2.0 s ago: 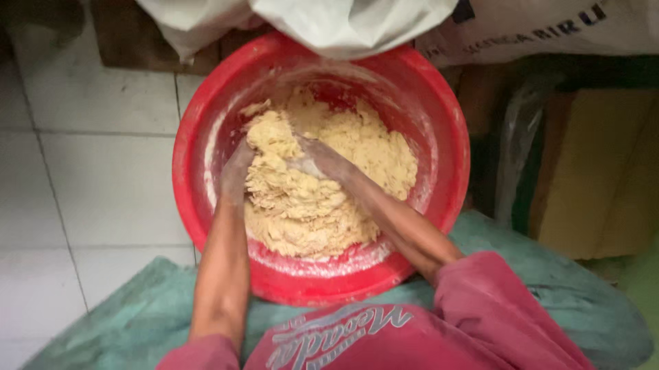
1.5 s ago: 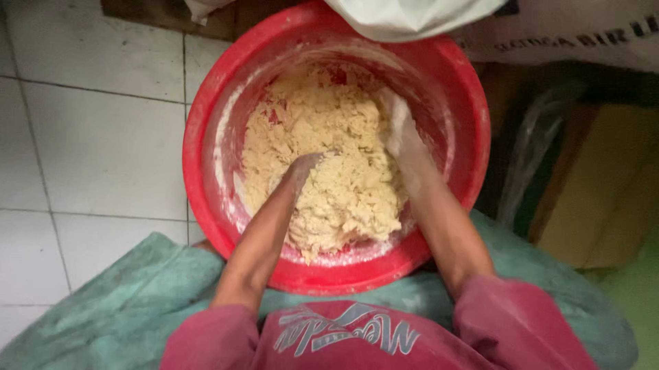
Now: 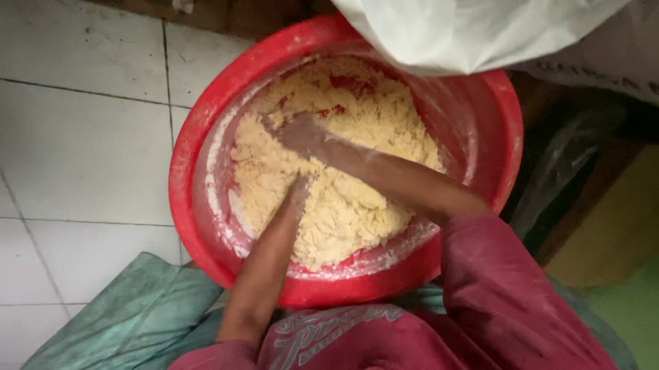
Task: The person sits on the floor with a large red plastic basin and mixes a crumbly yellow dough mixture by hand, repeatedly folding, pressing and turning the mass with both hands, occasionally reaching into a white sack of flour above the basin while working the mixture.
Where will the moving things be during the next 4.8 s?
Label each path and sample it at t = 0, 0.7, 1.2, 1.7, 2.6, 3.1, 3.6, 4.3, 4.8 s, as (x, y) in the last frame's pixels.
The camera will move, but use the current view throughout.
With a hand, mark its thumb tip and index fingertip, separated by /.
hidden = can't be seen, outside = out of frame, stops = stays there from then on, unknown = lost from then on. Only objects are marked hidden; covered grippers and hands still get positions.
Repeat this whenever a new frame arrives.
left hand: (321, 156)/(336, 154) (293, 159)/(245, 128) (348, 175)/(318, 137) (337, 177)/(312, 141) (327, 96)/(305, 68) (368, 195)/(330, 170) (380, 186)/(357, 145) (400, 213)/(393, 160) (378, 190)/(358, 153)
right hand: (286, 136)/(272, 106) (394, 162)/(413, 136) (266, 143)/(257, 110) (362, 104)/(358, 76) (348, 84)/(384, 39) (313, 132)/(320, 96) (333, 130)/(329, 96) (349, 132)/(333, 102) (349, 122)/(325, 98)

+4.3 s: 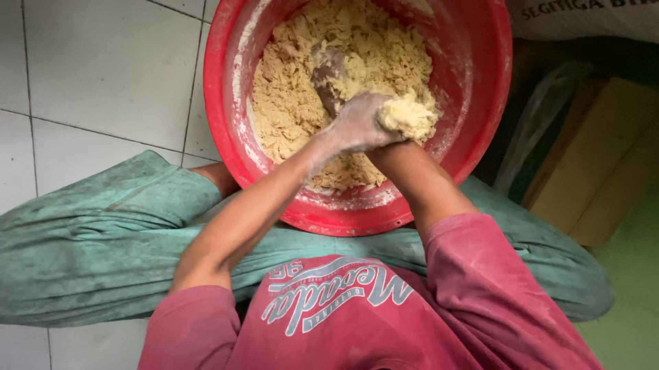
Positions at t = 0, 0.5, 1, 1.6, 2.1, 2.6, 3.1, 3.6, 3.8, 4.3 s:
crumbly yellow dough: (342, 92) (341, 94) (339, 94) (337, 94) (333, 95) (332, 90) (339, 97) (330, 102) (331, 103) (331, 107)
left hand: (397, 143)/(392, 99) (377, 121)/(362, 87) (354, 99)/(342, 85) (358, 99)/(345, 93) (370, 88)/(361, 74) (351, 93)/(356, 99) (316, 54)/(283, 12) (291, 26)/(276, 20) (284, 38)/(282, 41) (304, 86)/(309, 93)
right hand: (358, 51)/(344, 36) (358, 44)/(337, 30) (364, 29)/(333, 16) (374, 39)/(336, 28) (384, 43)/(338, 34) (369, 42)/(337, 44) (402, 100)/(422, 91) (352, 8)/(344, 14) (318, 56)/(321, 51) (338, 173)/(346, 143)

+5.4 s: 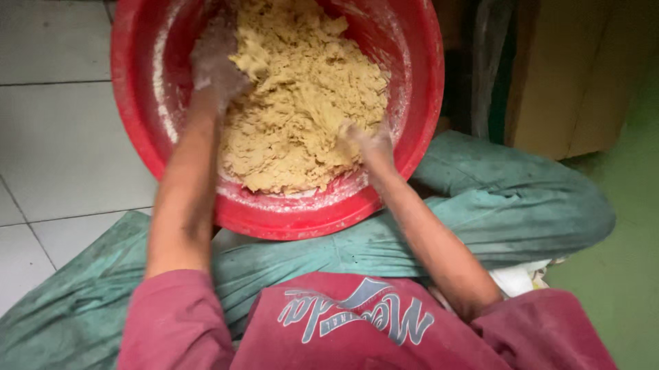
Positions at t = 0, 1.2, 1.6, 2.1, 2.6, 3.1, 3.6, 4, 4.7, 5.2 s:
crumbly yellow dough: (302, 95) (293, 80) (294, 90) (289, 97) (284, 99) (288, 110) (288, 108) (289, 106) (284, 117) (284, 95)
left hand: (269, 72)/(236, 22) (264, 121)/(260, 116) (297, 35)/(269, 34) (265, 80)/(248, 64) (238, 91)/(198, 73) (222, 60)/(209, 50) (246, 88)/(246, 81) (302, 109)/(309, 106) (308, 116)/(313, 108) (287, 155)/(284, 120)
right hand: (349, 124)/(368, 107) (314, 137)/(325, 103) (329, 49)/(354, 37) (282, 93)/(313, 85) (327, 115)/(352, 78) (292, 77)/(296, 83) (288, 90)/(291, 86) (349, 33)/(340, 37) (254, 79)/(231, 19) (322, 152)/(341, 106)

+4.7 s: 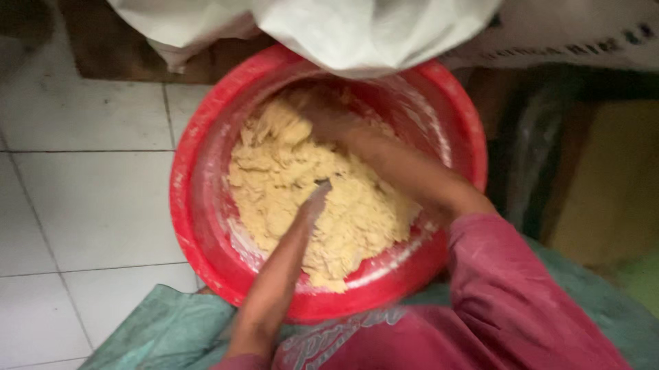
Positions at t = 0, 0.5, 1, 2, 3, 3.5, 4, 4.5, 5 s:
crumbly yellow dough: (319, 185) (324, 172) (322, 172) (329, 165) (330, 156) (334, 168) (326, 177) (324, 171) (330, 176)
left hand: (341, 182)/(346, 172) (321, 227)/(321, 194) (325, 154)/(304, 94) (283, 151)/(257, 112) (317, 251)/(305, 235) (345, 119)/(325, 91) (356, 120)/(333, 121) (282, 203)/(259, 183) (281, 139)/(261, 126)
right hand: (297, 151)/(283, 98) (355, 230)/(377, 183) (332, 155)/(324, 111) (382, 198)/(395, 185) (297, 210)/(309, 182) (378, 157)/(416, 126) (351, 125)/(365, 121) (317, 204)/(330, 193) (345, 144)/(346, 151)

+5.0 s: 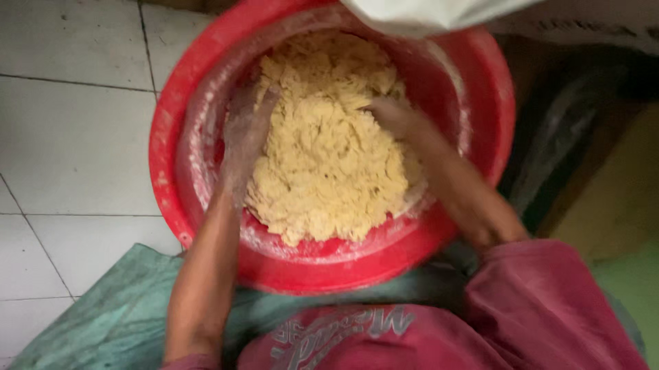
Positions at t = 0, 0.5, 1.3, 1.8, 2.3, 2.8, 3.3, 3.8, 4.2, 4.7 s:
crumbly yellow dough: (327, 139) (324, 132) (333, 148) (320, 139) (324, 135) (321, 132) (325, 118) (321, 133) (327, 131) (326, 131)
left hand: (277, 90)/(255, 70) (276, 103)/(273, 91) (337, 118)/(333, 114) (331, 134)/(320, 122) (309, 220)/(328, 157) (303, 101)/(289, 34) (311, 140)/(283, 113) (316, 152)/(286, 124) (322, 154)/(288, 121) (311, 149)/(301, 132)
right hand: (348, 105)/(347, 112) (322, 123)/(320, 121) (244, 122)/(245, 99) (321, 68)/(332, 26) (347, 213)/(374, 152) (322, 107)/(335, 40) (354, 144)/(384, 99) (252, 99)/(218, 99) (408, 53)/outside (408, 210)/(420, 199)

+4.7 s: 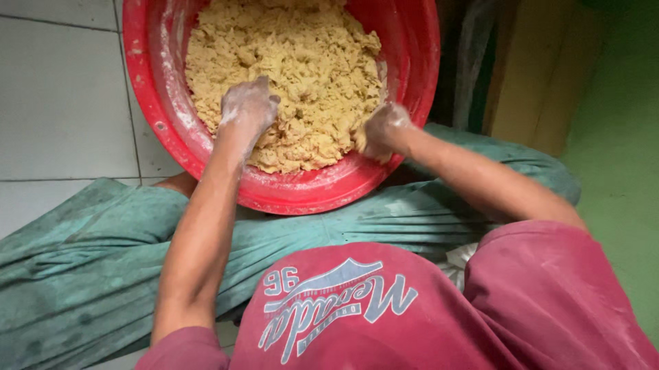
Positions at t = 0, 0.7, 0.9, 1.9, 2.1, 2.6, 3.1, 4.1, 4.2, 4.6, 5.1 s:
crumbly yellow dough: (285, 82) (290, 73) (286, 75) (284, 62) (284, 65) (283, 76) (282, 77) (280, 78) (280, 83) (278, 95) (279, 99)
left hand: (274, 97)/(263, 86) (314, 15)/outside (282, 49)/(264, 25) (290, 143)/(283, 138) (257, 98)/(254, 85) (248, 97)/(243, 84) (270, 105)/(254, 88) (236, 55)/(183, 40) (235, 51)/(190, 36) (200, 33)/(193, 21) (260, 101)/(265, 91)
right hand: (372, 152)/(381, 144) (169, 50)/(176, 34) outside (187, 107)/(163, 91) (256, 182)/(241, 179) (379, 145)/(366, 136) unknown

